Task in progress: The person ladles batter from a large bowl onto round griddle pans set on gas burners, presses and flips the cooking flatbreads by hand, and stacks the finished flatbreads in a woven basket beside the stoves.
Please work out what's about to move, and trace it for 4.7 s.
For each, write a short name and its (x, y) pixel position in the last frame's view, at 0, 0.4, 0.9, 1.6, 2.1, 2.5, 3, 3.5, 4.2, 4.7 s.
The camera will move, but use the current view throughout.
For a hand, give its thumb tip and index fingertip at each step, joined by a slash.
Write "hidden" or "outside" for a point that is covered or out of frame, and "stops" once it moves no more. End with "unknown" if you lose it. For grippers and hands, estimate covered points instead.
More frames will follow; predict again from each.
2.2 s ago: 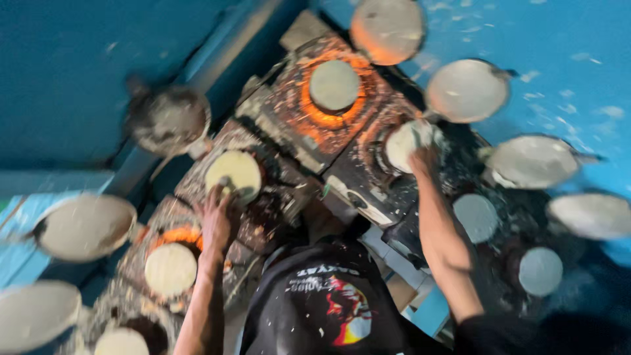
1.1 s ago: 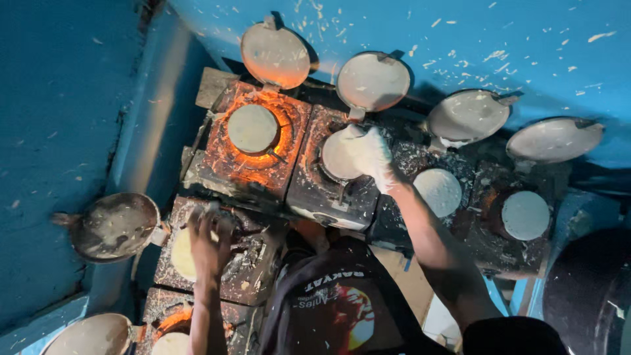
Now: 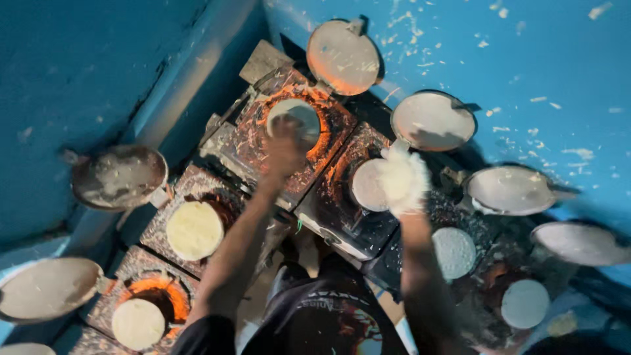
lump of white dough: (402, 177) (366, 149) (288, 121) (297, 113) (272, 136) (261, 128) (254, 144) (255, 220) (200, 206) (192, 210)
thin round flatbread: (294, 121) (265, 112) (189, 225) (193, 224) (195, 225) (192, 226) (195, 224) (106, 257) (136, 310) (130, 313)
left hand: (311, 136)/(299, 118) (260, 113)/(246, 100) (208, 246)/(195, 224) (206, 239)/(200, 225) (225, 247)/(205, 229) (222, 248)/(202, 230) (216, 249)/(205, 231) (112, 283)/(95, 269) (161, 325)/(146, 315) (156, 322)/(134, 313)
right hand: (418, 159)/(392, 154) (360, 137)/(349, 125) (272, 138)/(284, 120) (293, 132)/(299, 120) (255, 142)/(246, 132) (252, 137)/(244, 118) (250, 143)/(251, 138) (241, 197)/(230, 196) (201, 213)/(212, 204) (172, 215)/(171, 199)

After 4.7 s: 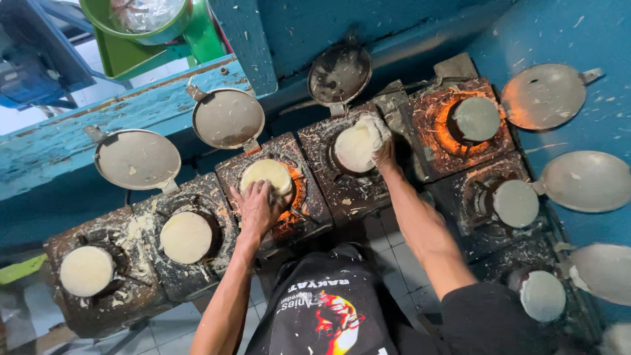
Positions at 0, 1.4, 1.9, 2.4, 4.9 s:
lump of white dough: (371, 136) (272, 173) (279, 173) (273, 178) (221, 259)
thin round flatbread: (266, 182) (168, 222) (186, 233) (185, 231) (85, 262)
left hand: (278, 203)/(268, 184) (183, 239)/(180, 228) (198, 269)/(192, 250) (193, 259)/(189, 244) (97, 286)/(94, 273)
right hand: (357, 130)/(359, 119) (266, 183)/(261, 176) (275, 184)/(284, 173) (255, 186)/(260, 165) (215, 251)/(211, 246)

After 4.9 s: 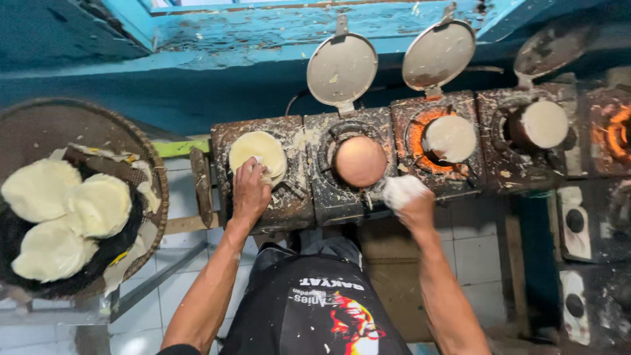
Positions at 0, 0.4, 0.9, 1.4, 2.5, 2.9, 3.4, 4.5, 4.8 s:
lump of white dough: (402, 191) (365, 163) (362, 160) (372, 154) (377, 178) (327, 179) (302, 185) (271, 155) (276, 153)
thin round flatbread: (257, 158) (261, 157) (259, 158) (258, 158) (189, 147) (17, 216) (104, 205) stops
left hand: (264, 184)/(264, 171) (277, 190)/(270, 172) (280, 187)/(269, 168) (278, 185)/(268, 167) (170, 163)/(167, 157) outside (63, 224)/(44, 217) (135, 227)/(109, 207) (142, 235)/(122, 215)
right hand: (398, 182)/(393, 176) (355, 176)/(362, 164) (351, 161)/(344, 153) (351, 159)/(355, 155) (381, 151)/(364, 151) (328, 156)/(318, 152) (298, 166)/(296, 157) (260, 156)/(270, 149) (257, 162)/(270, 159)

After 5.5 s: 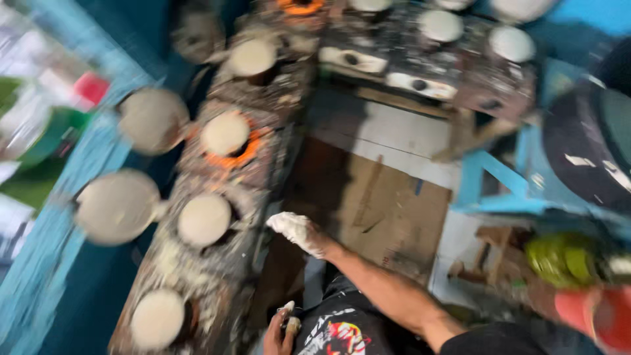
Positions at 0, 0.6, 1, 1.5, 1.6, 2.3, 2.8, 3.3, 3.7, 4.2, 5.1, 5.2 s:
lump of white dough: (294, 229) outside hidden hidden hidden hidden hidden hidden hidden hidden hidden hidden
left hand: (297, 315)/(289, 299) (399, 206)/(405, 195) (502, 157)/(511, 150) outside outside outside outside outside (610, 157)/(620, 152) outside (625, 141)/outside (594, 136)/(604, 131)
right hand: (281, 227)/(270, 232) outside outside outside outside outside outside outside (603, 169)/(599, 171) (590, 155)/(592, 158) outside outside

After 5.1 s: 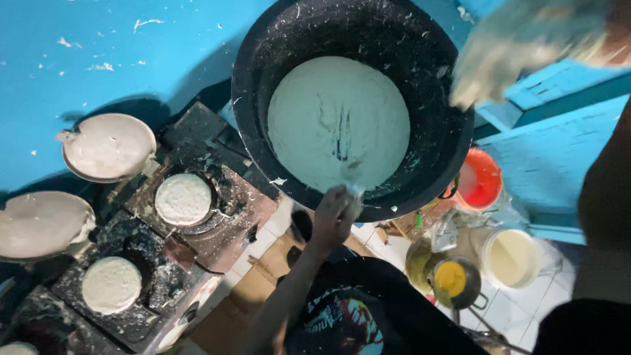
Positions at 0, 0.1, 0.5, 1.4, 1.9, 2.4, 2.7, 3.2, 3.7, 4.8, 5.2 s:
lump of white dough: (513, 49) (514, 42) (393, 116) (261, 154) (185, 200) (184, 207) (165, 205) (199, 171) (163, 229) (121, 254) (77, 325)
thin round flatbread: (183, 199) (183, 199) (179, 196) (57, 268) (112, 276) (113, 275) (112, 277) (113, 278) outside outside outside
left hand: (350, 205)/(349, 195) (330, 225)/(330, 214) (208, 189)/(177, 178) (89, 275)/(83, 270) (133, 287)/(126, 279) (138, 284)/(118, 277) (140, 285)/(120, 280) (144, 286)/(126, 280) outside outside/(25, 354) outside
right hand: (522, 65)/(514, 69) (506, 66)/(498, 68) (382, 116)/(376, 115) (251, 162)/(243, 154) (194, 219)/(183, 208) (187, 220)/(180, 210) (155, 215)/(151, 202) (183, 167)/(184, 165) (160, 241)/(151, 235) (113, 267)/(113, 257) (75, 347)/(72, 335)

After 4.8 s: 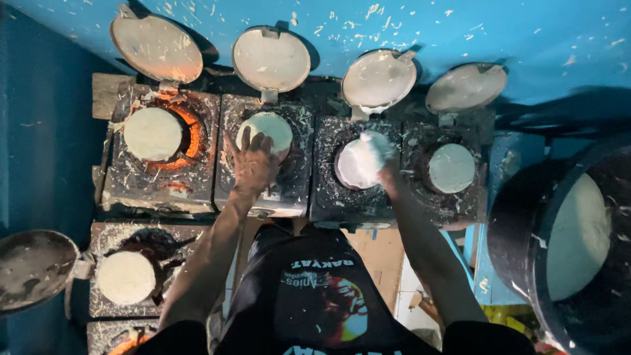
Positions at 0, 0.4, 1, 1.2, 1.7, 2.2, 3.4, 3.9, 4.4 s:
lump of white dough: (373, 154) (327, 170) (401, 157) (351, 148) (261, 143) (259, 157) (307, 125) (195, 115) (174, 121)
thin round flatbread: (264, 135) (263, 136) (215, 127) (100, 183) (116, 276) (123, 274) (116, 279) (116, 279) hidden
thin round flatbread: (153, 134) (153, 134) (153, 134) (153, 134) (153, 134) (153, 134) (153, 130) (35, 226) (132, 268)
left hand: (275, 156)/(269, 141) (268, 160)/(261, 143) (205, 148)/(205, 136) (121, 216)/(96, 206) (147, 290)/(133, 281) (164, 291)/(136, 279) (184, 127)/(150, 115) (72, 257)/(47, 247) (158, 280)/(141, 272)
right hand: (361, 155)/(362, 147) (316, 182)/(315, 171) (409, 127)/(388, 127) (351, 122)/(334, 125) (252, 162)/(256, 157) (244, 152)/(244, 147) (310, 102)/(295, 109) (175, 115)/(170, 108) (177, 135)/(179, 122)

